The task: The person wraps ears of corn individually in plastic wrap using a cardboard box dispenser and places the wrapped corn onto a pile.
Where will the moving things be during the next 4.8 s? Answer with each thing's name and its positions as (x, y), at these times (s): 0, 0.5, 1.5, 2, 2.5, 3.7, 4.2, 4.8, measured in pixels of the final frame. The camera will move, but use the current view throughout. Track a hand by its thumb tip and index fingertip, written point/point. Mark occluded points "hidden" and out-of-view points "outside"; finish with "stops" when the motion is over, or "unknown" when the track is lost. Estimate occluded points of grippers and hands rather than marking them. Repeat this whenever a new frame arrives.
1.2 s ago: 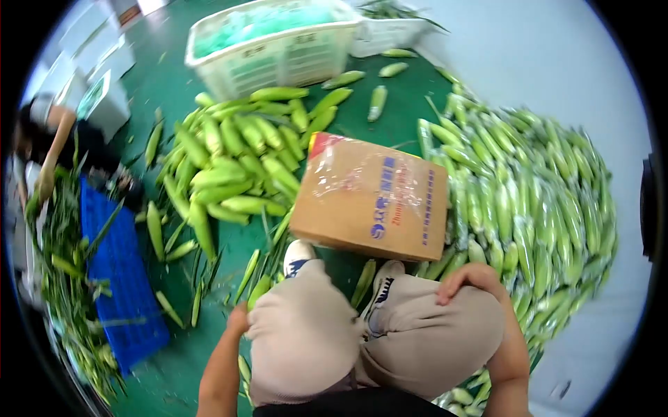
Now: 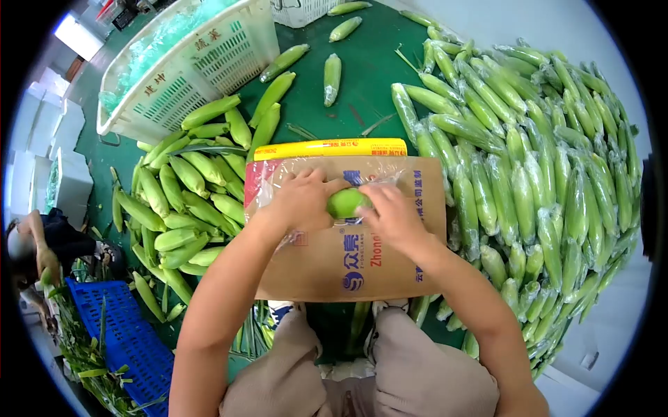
green ear of corn: (348, 202) (321, 187) (322, 208) (343, 249) (347, 335) (428, 221) (543, 118) (533, 119)
clear plastic wrap sheet: (329, 188) (295, 198) (281, 192) (339, 233) (355, 331) (425, 221) (543, 118) (533, 119)
left hand: (329, 220)/(342, 185) (263, 233)/(260, 217) (330, 214)/(337, 181) (333, 253)/(338, 230) (324, 354)/(339, 321) (361, 307)/(371, 279) (198, 240)/(190, 233) (179, 256)/(168, 239)
right hand: (369, 210)/(370, 188) (347, 220)/(354, 180) (345, 227)/(334, 189) (355, 195)/(334, 167) (334, 272)/(326, 239) (390, 224)/(397, 194) (508, 136)/(514, 133) (441, 208)/(437, 203)

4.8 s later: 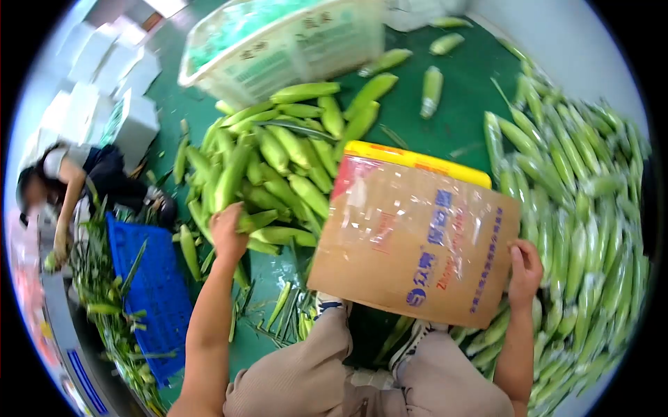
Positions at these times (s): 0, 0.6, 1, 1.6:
green ear of corn: (248, 221) (425, 200) (416, 199) (437, 204)
clear plastic wrap sheet: (402, 198) (424, 210) (400, 203) (404, 209)
left hand: (243, 226)/(238, 206) (397, 178)/(387, 164) (403, 180)/(386, 168) (379, 233)/(373, 209)
right hand: (514, 249)/(512, 244) (474, 260)/(473, 253) (431, 219)/(440, 190) (444, 242)/(462, 206)

